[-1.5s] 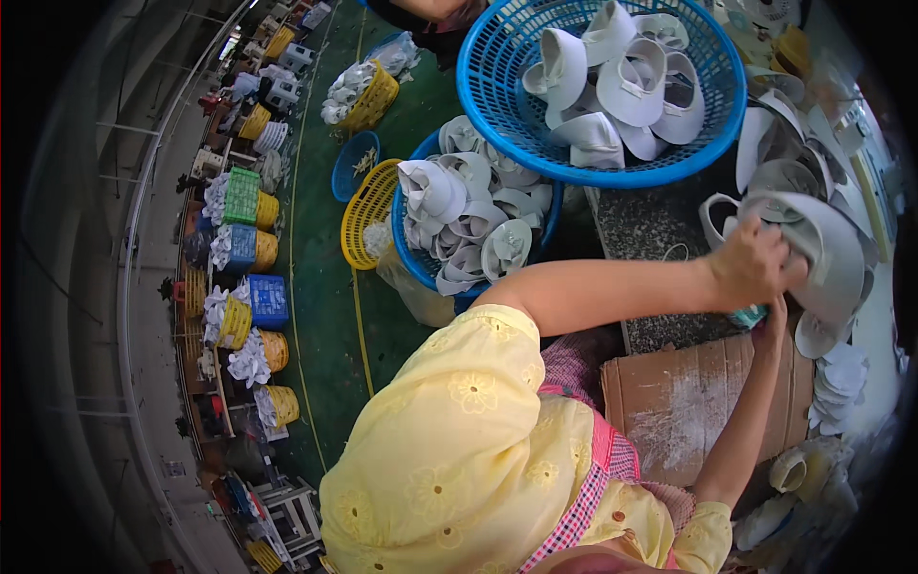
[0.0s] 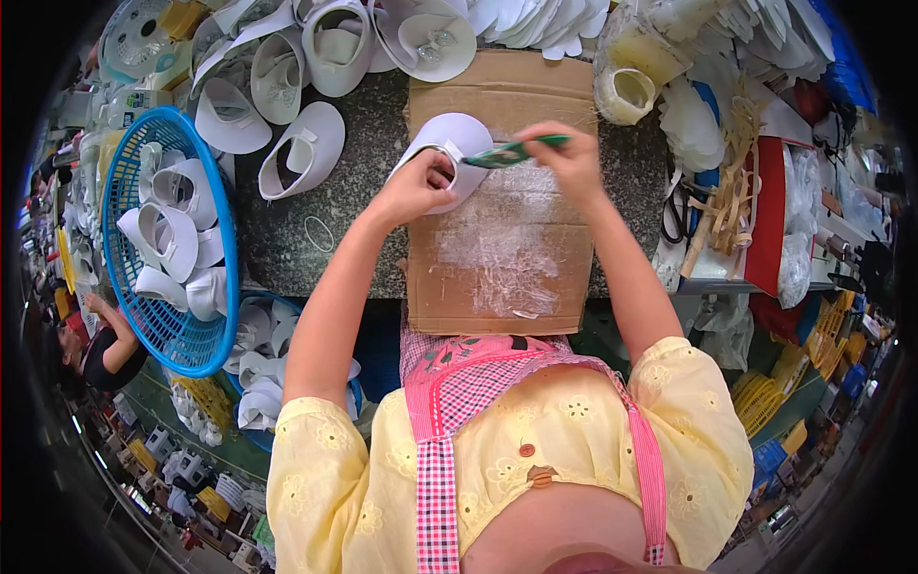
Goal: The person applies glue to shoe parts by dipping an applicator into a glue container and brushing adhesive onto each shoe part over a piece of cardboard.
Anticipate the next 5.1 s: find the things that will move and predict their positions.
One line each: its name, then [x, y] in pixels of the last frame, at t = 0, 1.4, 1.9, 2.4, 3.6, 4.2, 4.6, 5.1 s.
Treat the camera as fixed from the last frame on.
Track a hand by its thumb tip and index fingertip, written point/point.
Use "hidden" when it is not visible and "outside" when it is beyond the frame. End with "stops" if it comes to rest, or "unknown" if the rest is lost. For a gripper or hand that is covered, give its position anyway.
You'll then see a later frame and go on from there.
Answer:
white shoe upper: [446, 155] [439, 130] [447, 155] [416, 147] [460, 197] [416, 181] [403, 167] [396, 181]
green glue brush: [514, 151] [677, 96] [517, 149] [482, 219] [533, 147] [546, 130] [533, 151] [464, 240]
left hand: [453, 195]/[448, 173] [468, 195]/[450, 162] [370, 119]/[456, 138] [339, 125]/[433, 128] [384, 139]/[476, 158] [375, 207]/[440, 187] [399, 236]/[437, 180] [281, 172]/[404, 134]
right hand: [532, 137]/[528, 133] [681, 98]/[678, 91] [545, 139]/[540, 133] [498, 201]/[494, 195] [570, 133]/[561, 127] [566, 105]/[557, 103] [580, 107]/[563, 105] [492, 224]/[488, 217]

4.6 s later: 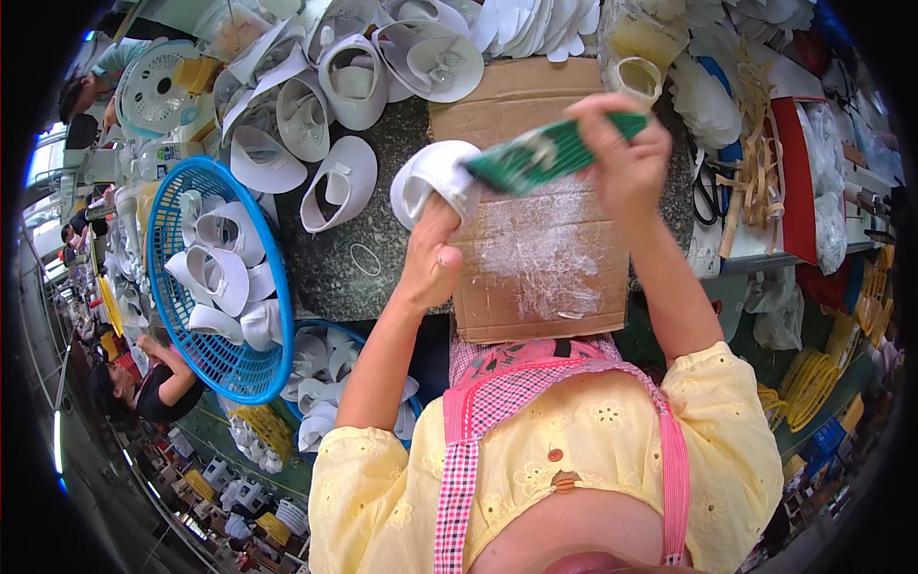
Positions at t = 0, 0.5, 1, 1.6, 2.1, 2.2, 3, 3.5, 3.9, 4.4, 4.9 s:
white shoe upper: [436, 182] [431, 196] [448, 189] [469, 183] [487, 169] [484, 170] [452, 131] [473, 117] [496, 129] [473, 129] [460, 129]
green glue brush: [552, 151] [500, 243] [526, 188] [661, 102] [690, 103] [706, 118] [538, 131] [519, 129] [542, 146] [509, 161] [480, 137]
left hand: [438, 245]/[471, 191] [323, 199]/[434, 152] [353, 151]/[442, 135] [451, 122]/[463, 143] [500, 202]/[491, 177] [500, 233]/[499, 207] [440, 149]/[408, 155] [440, 139]/[427, 133] [468, 149]/[459, 133] [462, 154]/[454, 138] [442, 161]/[432, 149]
right hand: [587, 102]/[572, 102] [525, 225]/[520, 219] [527, 206]/[523, 200] [664, 92]/[665, 89] [709, 97]/[705, 91] [716, 109]/[713, 103] [553, 125]/[549, 117] [524, 136]/[517, 127] [535, 149]/[535, 140] [509, 165]/[505, 158] [485, 140]/[480, 132]

